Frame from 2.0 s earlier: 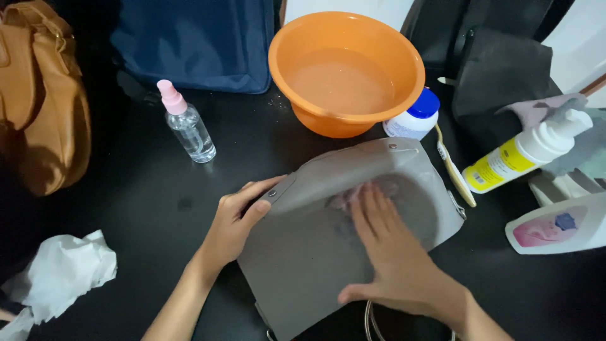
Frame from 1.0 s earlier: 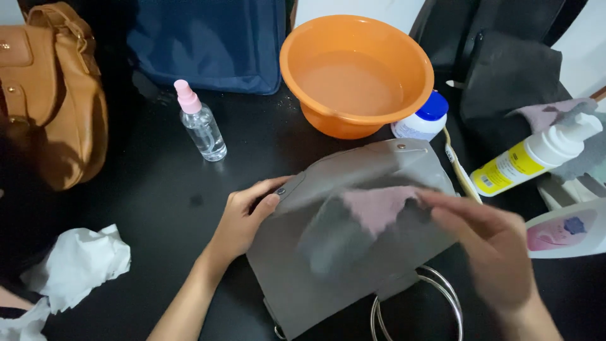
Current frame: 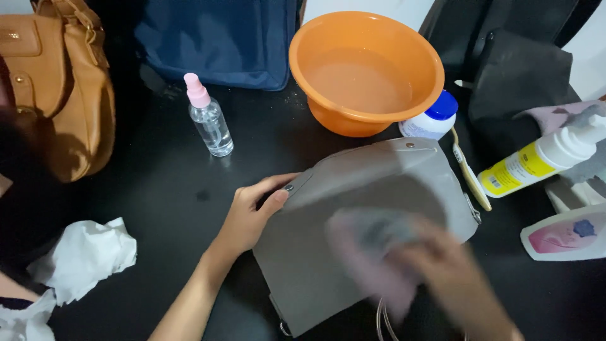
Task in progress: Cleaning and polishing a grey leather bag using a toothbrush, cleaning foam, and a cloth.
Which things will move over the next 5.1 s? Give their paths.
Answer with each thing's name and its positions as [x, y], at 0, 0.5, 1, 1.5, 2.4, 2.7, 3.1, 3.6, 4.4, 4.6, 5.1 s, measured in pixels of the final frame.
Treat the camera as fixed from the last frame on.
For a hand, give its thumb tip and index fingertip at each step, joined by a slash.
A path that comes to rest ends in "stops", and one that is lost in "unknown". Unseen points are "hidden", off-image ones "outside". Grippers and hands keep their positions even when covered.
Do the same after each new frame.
grey leather bag with ring handles: [358, 227] [360, 230] [359, 229] [364, 225] [358, 229] [373, 223] [368, 226] [372, 228] [377, 226] [378, 225] [379, 213]
small pink and grey cloth: [374, 254] [388, 190] [357, 217] [301, 225] [399, 228] [290, 260] [449, 179] [376, 200] [355, 269] [363, 333] [388, 214]
left hand: [286, 189]/[300, 175] [287, 189]/[301, 176] [284, 190]/[300, 176] [267, 186]/[299, 178] [268, 176]/[282, 179] [276, 171]/[274, 180] [265, 165]/[260, 183] [266, 166]/[262, 189] [262, 167]/[268, 182] [261, 167]/[268, 181] [251, 160]/[265, 175]
right hand: [395, 255]/[385, 232] [318, 239]/[366, 181] [308, 285]/[292, 262] [314, 224]/[311, 211] [404, 240]/[389, 221] [293, 270]/[283, 262] [463, 192]/[464, 176] [379, 212]/[379, 199] [352, 270]/[355, 263] [352, 325]/[349, 322] [398, 234]/[383, 223]

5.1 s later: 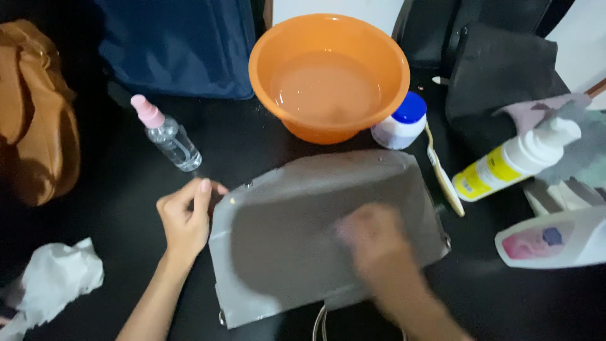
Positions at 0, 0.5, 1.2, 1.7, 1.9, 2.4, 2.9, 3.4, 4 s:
grey leather bag with ring handles: [324, 235] [313, 227] [315, 236] [320, 229] [315, 232] stops
small pink and grey cloth: [346, 229] [402, 218] [385, 303] outside [388, 259] [259, 247] [185, 227] [256, 127] [396, 38]
left hand: [204, 183]/[223, 194] [214, 194]/[222, 201] [202, 190]/[217, 201] [203, 197]/[213, 199] [212, 204]/[211, 195] [112, 204]/[179, 189] [130, 190]/[163, 183] [145, 187]/[169, 187] [149, 186]/[173, 188]
right hand: [361, 248]/[345, 237] [402, 223]/[397, 204] [395, 300]/[375, 283] outside/[234, 336] [403, 264]/[391, 243] [258, 260]/[244, 245] [196, 217]/[203, 214] [277, 113]/[266, 100] [411, 37]/[392, 32]

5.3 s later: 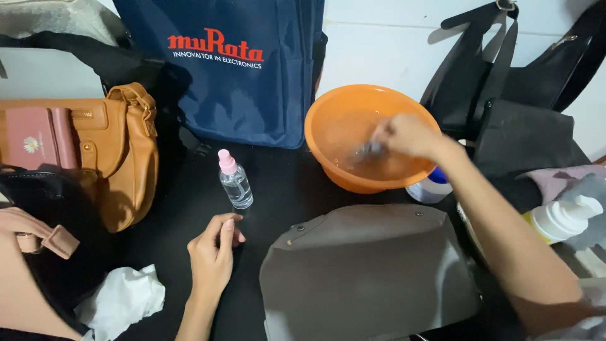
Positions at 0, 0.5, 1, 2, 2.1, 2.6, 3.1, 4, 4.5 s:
small pink and grey cloth: [371, 150] [376, 141] [371, 133] [388, 128] [392, 123] hidden hidden hidden hidden
left hand: [228, 222]/[241, 221] [230, 222]/[241, 221] [237, 224]/[245, 223] [252, 196]/[262, 208] [256, 198]/[263, 213] [263, 203]/[260, 219] [249, 200]/[255, 210] [250, 201]/[255, 217] [249, 201]/[255, 217]
right hand: [380, 140]/[385, 147] [374, 117]/[373, 128] [364, 131]/[365, 136] [373, 108]/[372, 116] [379, 100]/[378, 120] [393, 85]/[385, 114] [381, 87]/[377, 116] [401, 62]/[398, 103] [376, 67]/[377, 96]

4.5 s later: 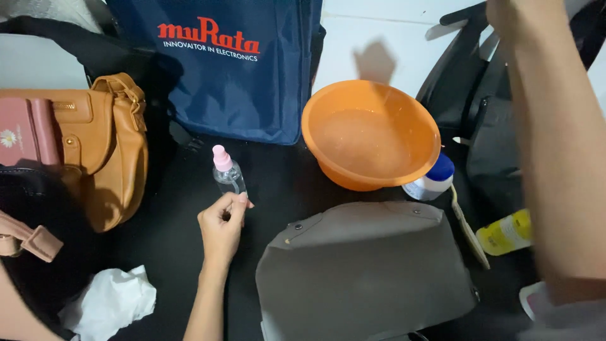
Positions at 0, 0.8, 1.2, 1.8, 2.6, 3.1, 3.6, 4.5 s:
small pink and grey cloth: hidden [390, 92] hidden hidden [381, 78] [491, 21] [398, 85] [420, 284]
left hand: [244, 195]/[251, 212] [235, 191]/[247, 206] [233, 192]/[247, 206] [234, 191]/[247, 208] [234, 189]/[246, 203] [236, 188]/[247, 207] [231, 187]/[244, 206] [237, 192]/[248, 210]
right hand: [379, 55]/[378, 86] [365, 100]/[367, 97] [398, 60]/[394, 94] [415, 6]/[413, 47] [365, 96]/[363, 83] [419, 32]/[420, 26] [397, 96]/[387, 91] [433, 274]/[429, 260]

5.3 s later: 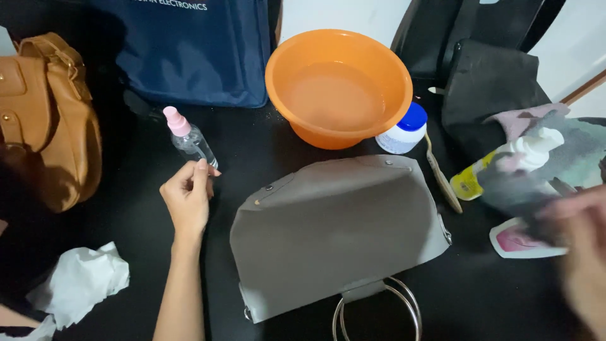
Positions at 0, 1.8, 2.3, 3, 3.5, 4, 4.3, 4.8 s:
grey leather bag with ring handles: [336, 235] [336, 235] [336, 235] [336, 235] [336, 235] [343, 234] [347, 220] [352, 224]
left hand: [202, 162]/[217, 177] [203, 161]/[221, 177] [202, 160]/[220, 176] [205, 160]/[220, 175] [221, 167]/[226, 181] [259, 210]/[259, 189] [261, 185]/[256, 163] [213, 158]/[192, 158]

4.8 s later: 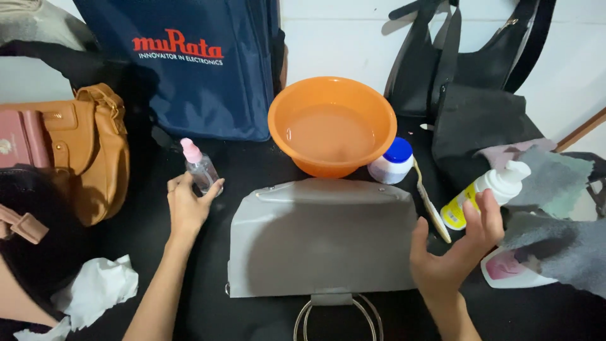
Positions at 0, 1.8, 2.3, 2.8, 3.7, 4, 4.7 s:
clear spray bottle with pink nozzle: [201, 170] [463, 298] hidden hidden [174, 183] [173, 172] [171, 177]
small clear plastic cap: [187, 145] [202, 161] stops
left hand: [221, 184]/[203, 183] [196, 287]/[213, 215] [190, 262]/[193, 198] [209, 269]/[208, 199] [188, 192]/[163, 178] [189, 183]/[158, 166] [217, 198]/[207, 205]
right hand: [428, 218]/[465, 204] [442, 306]/[433, 248] unknown

